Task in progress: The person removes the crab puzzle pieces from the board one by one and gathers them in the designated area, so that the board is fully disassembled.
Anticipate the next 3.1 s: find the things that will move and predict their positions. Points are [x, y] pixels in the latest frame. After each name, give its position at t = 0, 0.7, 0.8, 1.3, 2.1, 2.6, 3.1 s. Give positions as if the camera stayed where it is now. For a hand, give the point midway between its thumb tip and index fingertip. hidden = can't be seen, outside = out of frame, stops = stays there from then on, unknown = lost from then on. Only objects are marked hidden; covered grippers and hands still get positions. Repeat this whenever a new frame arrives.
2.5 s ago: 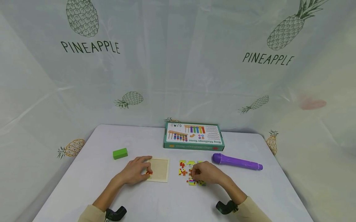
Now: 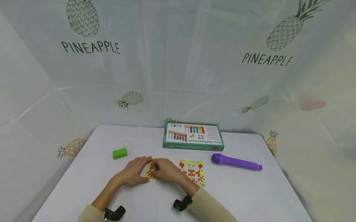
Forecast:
yellow and red crab puzzle piece: [150, 175] [161, 173] [163, 173] [176, 177] [181, 180] stops
right hand: [151, 174] [162, 171] [165, 171] [178, 176] [182, 179] stops

